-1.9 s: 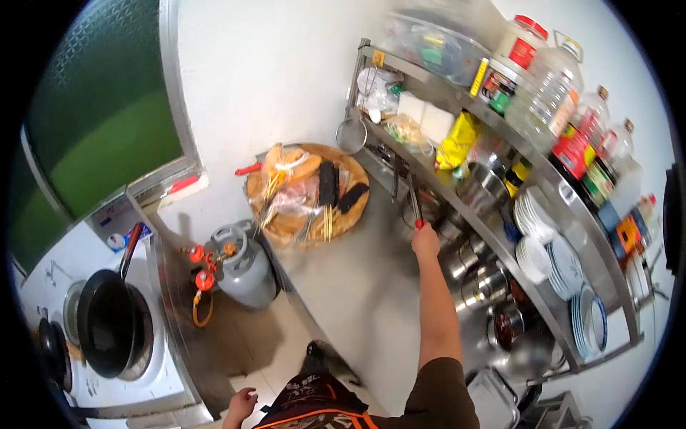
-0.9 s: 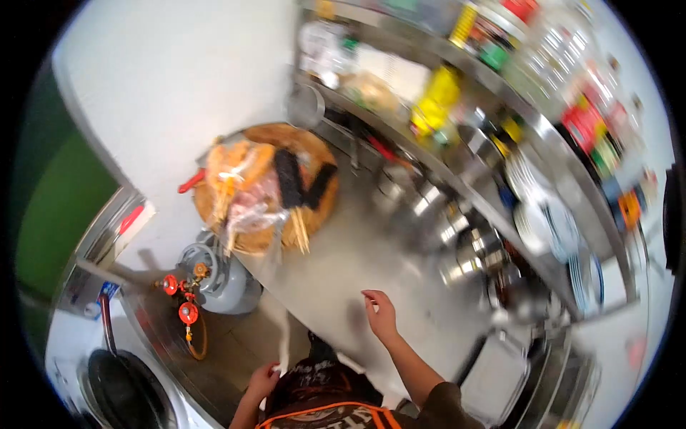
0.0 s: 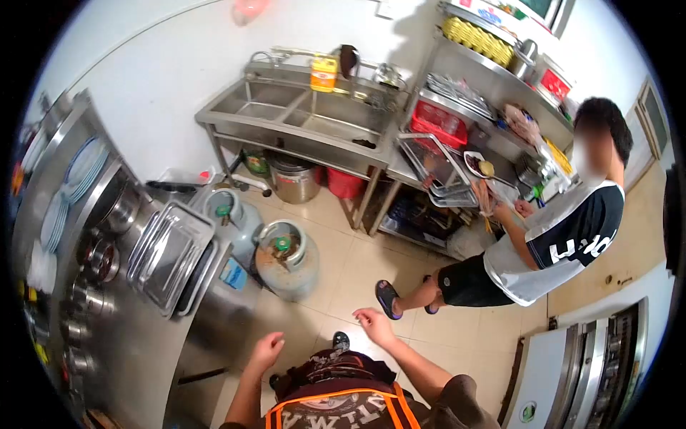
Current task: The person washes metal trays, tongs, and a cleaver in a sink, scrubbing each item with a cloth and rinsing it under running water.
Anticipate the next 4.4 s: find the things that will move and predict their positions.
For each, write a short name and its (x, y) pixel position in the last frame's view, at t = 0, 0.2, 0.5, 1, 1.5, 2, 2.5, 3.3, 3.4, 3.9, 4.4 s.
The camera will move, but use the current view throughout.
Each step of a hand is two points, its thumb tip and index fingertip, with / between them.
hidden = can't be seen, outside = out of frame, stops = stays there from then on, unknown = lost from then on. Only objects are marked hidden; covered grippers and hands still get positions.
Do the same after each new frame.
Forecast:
cleaver with wooden handle: (434, 175) (434, 175) (434, 175) (441, 172) (408, 129) (351, 111) (360, 113) (355, 119) stops
dark brown dishcloth: (364, 143) (364, 143) (364, 143) (364, 143) (364, 143) (364, 143) (365, 147) (367, 153) (361, 151) (360, 120) (358, 142)
left hand: (283, 343)/(281, 336) (327, 310)/(326, 304) (346, 243)/(346, 240) (396, 164)/(398, 165) (406, 126)/(409, 133) (345, 107)/(346, 108) (344, 102)/(341, 106) (342, 111)/(338, 113) stops
right hand: (359, 316)/(356, 314) (403, 278)/(400, 276) (416, 230)/(415, 228) (426, 176)/(438, 167) (407, 137)/(410, 123) (394, 80)/(400, 76) (400, 80)/(399, 78) (357, 153)/(363, 149) (357, 152)/(363, 148) (358, 119)/(361, 117) (361, 139)/(364, 138)

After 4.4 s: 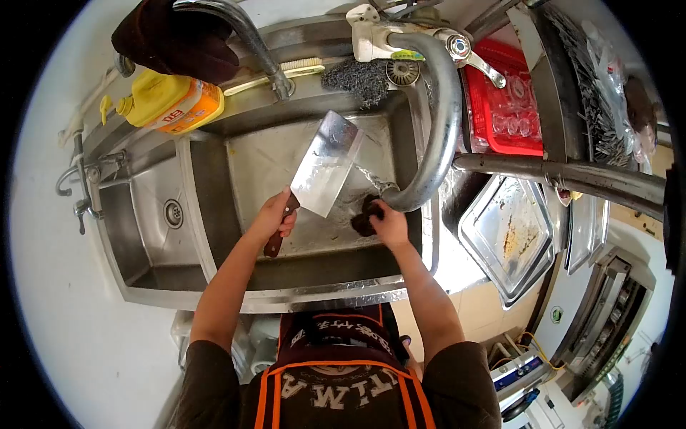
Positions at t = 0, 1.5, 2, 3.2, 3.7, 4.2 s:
cleaver with wooden handle: (322, 172) (348, 178) (338, 180) (309, 185) (319, 203) (330, 198)
dark brown dishcloth: (368, 217) (357, 215) (359, 207) (347, 193) (357, 188) (346, 182)
left hand: (291, 189)/(292, 208) (328, 223)/(317, 210) (334, 225)/(328, 219) (300, 230)/(290, 226) (310, 243)/(298, 237) (309, 239)/(298, 232)
right hand: (372, 216)/(375, 201) (369, 178)/(370, 170) (366, 193)/(376, 183) (358, 195)/(362, 185) (350, 167)/(351, 161) (306, 199)/(309, 194)

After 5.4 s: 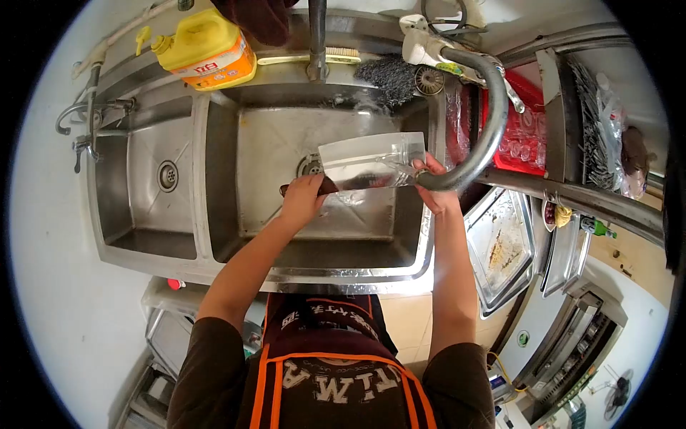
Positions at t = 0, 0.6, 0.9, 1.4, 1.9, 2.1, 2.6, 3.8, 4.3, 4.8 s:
cleaver with wooden handle: (364, 163) (358, 176) (362, 193) (345, 295) (363, 323) (329, 303) (331, 396) outside outside outside
chrome faucet lever: (512, 94) (503, 83) (481, 63) (471, 43) hidden hidden hidden hidden hidden hidden
left hand: (326, 196)/(321, 179) (316, 196)/(314, 217) (325, 208)/(321, 226) (333, 286)/(315, 288) (362, 315)/(356, 308) (345, 401)/(325, 404) (392, 418)/(389, 418) outside outside outside
right hand: (417, 164)/(417, 154) (505, 122)/(520, 103) (490, 91)/(504, 60) (496, 90)/(508, 61) (351, 293)/(341, 297) (362, 272)/(350, 251) (320, 356)/(313, 343) outside outside outside

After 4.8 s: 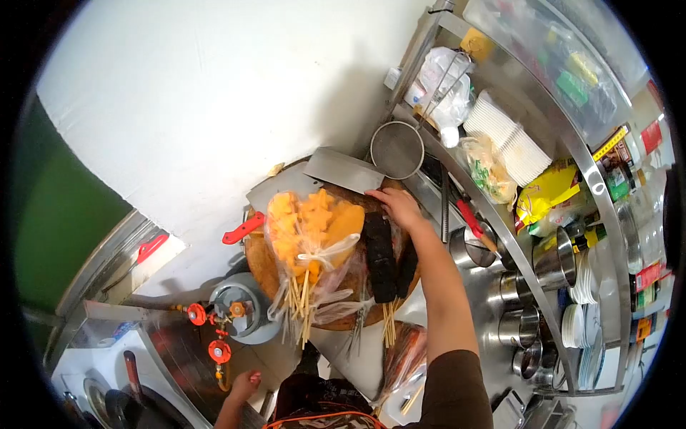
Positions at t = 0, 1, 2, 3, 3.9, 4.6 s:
cleaver with wooden handle: (347, 173) (355, 190) hidden hidden hidden hidden
left hand: (259, 379)/(258, 374) (262, 380)/(264, 379) outside outside outside outside
right hand: (389, 206)/(371, 193) (471, 281)/(473, 269) outside outside unknown

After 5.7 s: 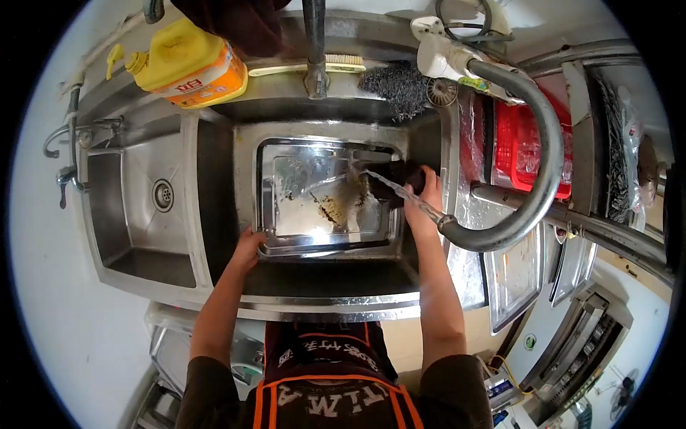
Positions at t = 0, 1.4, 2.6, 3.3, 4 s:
dark brown dishcloth: (394, 182) (374, 189) (369, 199) (282, 152) (360, 222)
rectangular steel tray: (330, 197) (322, 180) (313, 180) stops
left hand: (264, 240)/(268, 227) (264, 233)/(262, 205) (260, 228)/(257, 200) (260, 229)/(256, 199) (252, 219)/(248, 191)
right hand: (406, 184)/(420, 166) (378, 202)/(375, 192) (364, 200)/(369, 182) (267, 172)/(262, 154) (354, 238)/(348, 226)

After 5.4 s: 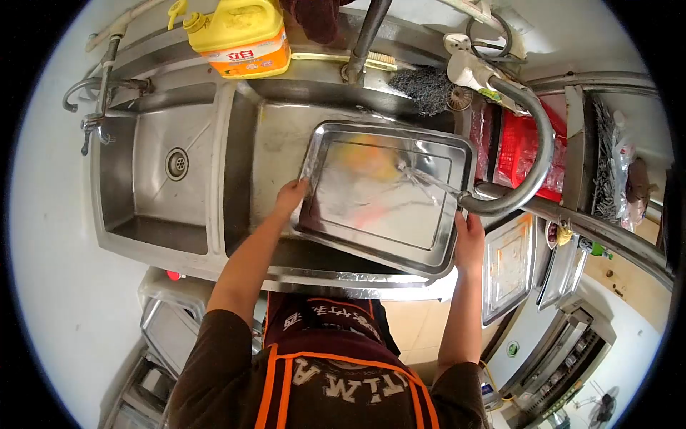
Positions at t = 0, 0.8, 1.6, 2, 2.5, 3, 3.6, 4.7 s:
rectangular steel tray: (384, 196) (339, 172) (376, 175) (345, 161) (342, 189) (350, 161) (285, 178) (269, 214)
steel wool scourer: (421, 88) (421, 88) (421, 88) (421, 88) (421, 88) (421, 88) (421, 88) (424, 152)
chrome faucet lever: hidden (546, 127) (546, 127) (546, 127) (546, 127) (540, 113) (532, 97) (523, 133)
left hand: (305, 181)/(302, 183) (249, 193)/(256, 179) (278, 165)/(296, 173) (244, 157)/(259, 154) (263, 187)/(267, 176) (268, 156)/(274, 167) (207, 206)/(208, 194) (201, 260)/(203, 240)
right hand: (458, 213)/(457, 208) (431, 155)/(411, 156) (452, 204)/(451, 198) (437, 190)/(427, 189) (427, 195)/(427, 174) (510, 159)/(521, 143) (528, 115)/(541, 88) (412, 161)/(421, 149)

